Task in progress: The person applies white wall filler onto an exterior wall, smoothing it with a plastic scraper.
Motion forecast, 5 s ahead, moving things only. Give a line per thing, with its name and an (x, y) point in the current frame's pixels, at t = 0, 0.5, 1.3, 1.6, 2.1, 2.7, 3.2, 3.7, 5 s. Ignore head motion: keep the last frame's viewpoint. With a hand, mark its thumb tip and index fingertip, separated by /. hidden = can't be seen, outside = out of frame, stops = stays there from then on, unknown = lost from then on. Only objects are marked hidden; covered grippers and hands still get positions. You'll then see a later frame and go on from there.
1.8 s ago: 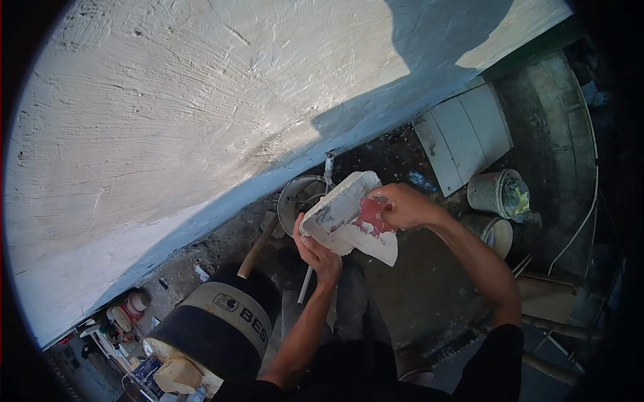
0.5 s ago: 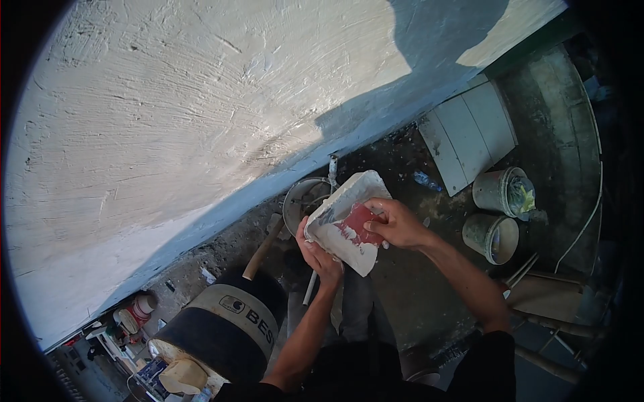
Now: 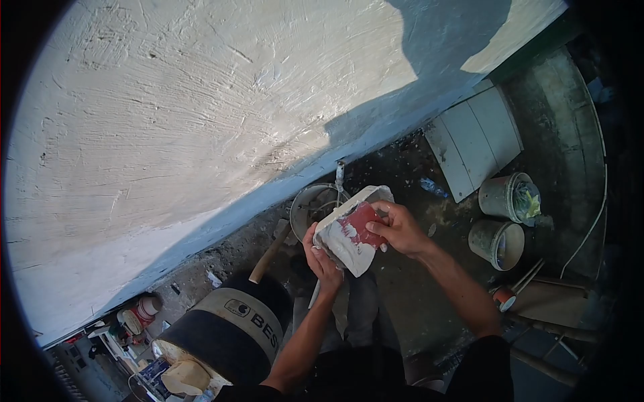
white rectangular plastic filler tray: (347, 216) (320, 236) (275, 273) (279, 269) (281, 270) (275, 275) (271, 279) (275, 276) (279, 278)
red plastic scraper: (356, 234) (357, 220) (288, 177) (301, 193) (328, 173) (279, 179) (285, 194) (311, 177) (357, 168)
left hand: (314, 247)/(316, 224) (292, 246)/(296, 232) (272, 297)/(245, 284) (271, 296)/(244, 282) (272, 296)/(244, 285) (270, 296)/(243, 286) (269, 297)/(241, 288) (266, 299)/(241, 287) (270, 302)/(244, 287)
right hand: (367, 226)/(361, 215) (375, 218)/(372, 207) (279, 182)/(284, 185) (308, 207)/(310, 203) (327, 177)/(331, 174) (267, 187)/(272, 179) (291, 219)/(298, 211) (311, 187)/(314, 183) (358, 174)/(363, 172)

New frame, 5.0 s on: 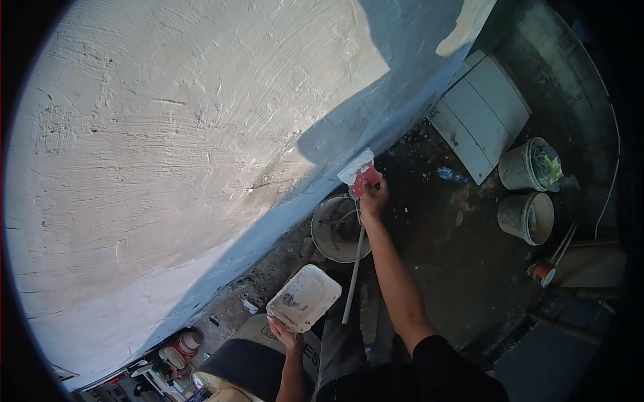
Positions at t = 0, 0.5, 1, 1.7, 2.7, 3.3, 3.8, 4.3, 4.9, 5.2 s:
white rectangular plastic filler tray: (304, 298) (316, 291) (320, 287) (306, 304) (364, 346) (403, 336) (428, 294) (437, 290) (432, 304) (434, 306)
red plastic scraper: (362, 173) (317, 174) (386, 160) (266, 169) (353, 370) (403, 377) (455, 350) (513, 284) (504, 308) (480, 327)
left hand: (297, 324)/(270, 312) (310, 315)/(280, 305) (312, 312)/(282, 303) (305, 318)/(276, 311) (314, 344)/(338, 335) (350, 340)/(372, 325) (370, 314)/(388, 294) (380, 323)/(396, 295) (378, 339)/(383, 303) unknown
right hand: (365, 180)/(370, 176) (316, 187)/(319, 184) (389, 166)/(394, 162) (274, 213)/(286, 200) (379, 376)/(357, 369) (429, 379)/(409, 381) (487, 342)/(480, 346) (522, 298)/(530, 301) (509, 320)/(519, 324) (488, 333)/(499, 338)

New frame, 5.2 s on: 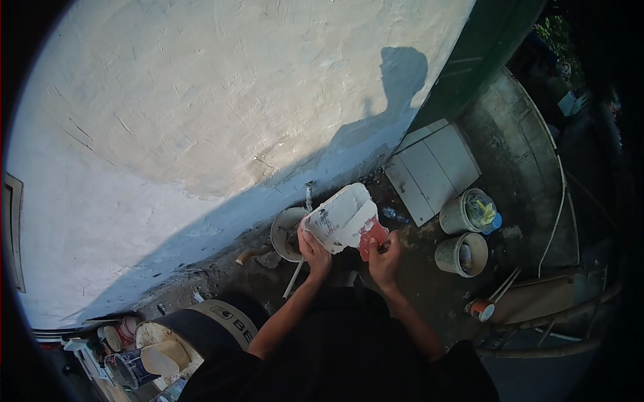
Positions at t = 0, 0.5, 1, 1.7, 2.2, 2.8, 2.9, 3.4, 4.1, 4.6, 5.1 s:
white rectangular plastic filler tray: (339, 219) (341, 223) (341, 233) (344, 230) (343, 220) (345, 216) (346, 216) (347, 214) (348, 215) (329, 218) (303, 234)
red plastic scraper: (365, 231) (354, 219) (336, 235) (347, 228) (371, 220) (371, 224) (371, 226) (361, 233) (357, 233) (357, 206) (330, 172)
right hand: (372, 238)/(382, 244) (379, 226)/(371, 219) (355, 235)/(340, 233) (362, 227)/(348, 225) (373, 210)/(364, 203) (382, 215)/(376, 210) (381, 218)/(374, 212) (368, 224)/(361, 216) (365, 225)/(359, 215) (371, 205)/(369, 197) (330, 176)/(333, 173)

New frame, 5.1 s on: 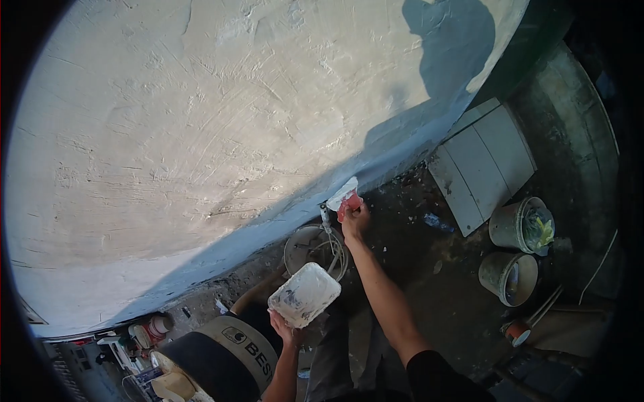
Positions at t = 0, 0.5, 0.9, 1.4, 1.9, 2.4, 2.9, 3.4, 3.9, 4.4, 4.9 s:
white rectangular plastic filler tray: (304, 294) (299, 304) (299, 307) (296, 306) (300, 308) (292, 309) (294, 312) (293, 311) (289, 313) stops
red plastic scraper: (346, 199) (321, 200) (355, 190) (326, 184) (356, 204) (310, 204) (336, 197) (323, 205) (322, 200) (333, 209) (334, 201)
left hand: (273, 311)/(283, 302) (292, 325)/(265, 313) (292, 326)/(267, 316) (287, 324)/(263, 314) (293, 324)/(268, 314) (288, 326)/(265, 316) (288, 328)/(263, 317) (286, 327)/(261, 316) (281, 329)/(257, 318) stops
right hand: (346, 206)/(352, 200) (323, 213)/(327, 208) (356, 198)/(360, 193) (323, 188)/(326, 184) (355, 207)/(358, 205) (309, 216)/(312, 213) (335, 206)/(336, 204) (324, 217)/(326, 211) (316, 200)/(318, 198) (335, 219)/(339, 214) (335, 208)/(337, 205)

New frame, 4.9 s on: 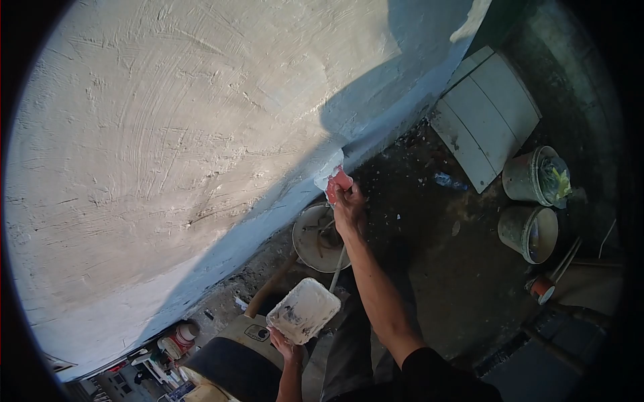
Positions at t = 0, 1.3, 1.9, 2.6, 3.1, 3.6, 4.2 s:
white rectangular plastic filler tray: (304, 311) (305, 310) (299, 313) (285, 326) (283, 329) (282, 338) (267, 344)
red plastic scraper: (334, 176) (326, 177) (286, 208) (245, 221) (151, 275) (265, 229) (185, 262)
left hand: (298, 329)/(271, 320) (298, 329)/(273, 319) (278, 328)/(276, 319) (260, 340)/(269, 328) (263, 345)/(257, 334) (252, 349)/(262, 341) (242, 350)/(255, 343)
right hand: (336, 184)/(339, 180) (322, 183)/(325, 181) (293, 224)/(296, 217) (245, 234)/(248, 226) (162, 299)/(163, 288) (267, 237)/(272, 231) (182, 271)/(186, 266)

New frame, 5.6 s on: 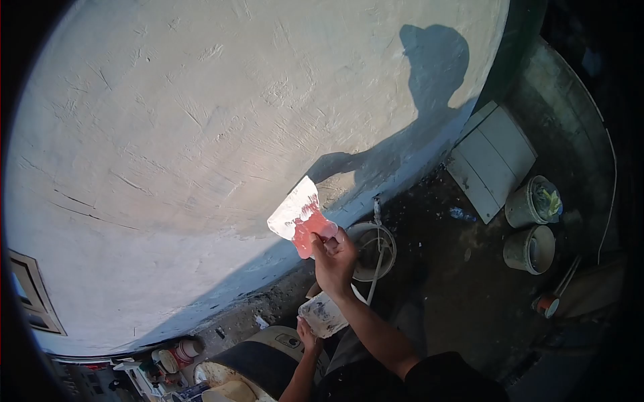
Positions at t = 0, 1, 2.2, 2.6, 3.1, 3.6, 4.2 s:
white rectangular plastic filler tray: (327, 313) (305, 376) outside stops
red plastic scraper: (302, 217) (338, 364) outside outside outside outside outside
left hand: (299, 317)/(312, 311) (291, 398)/(294, 386) outside stops
right hand: (311, 238)/(314, 227) (347, 363)/(340, 355) outside outside outside outside outside/(240, 395)

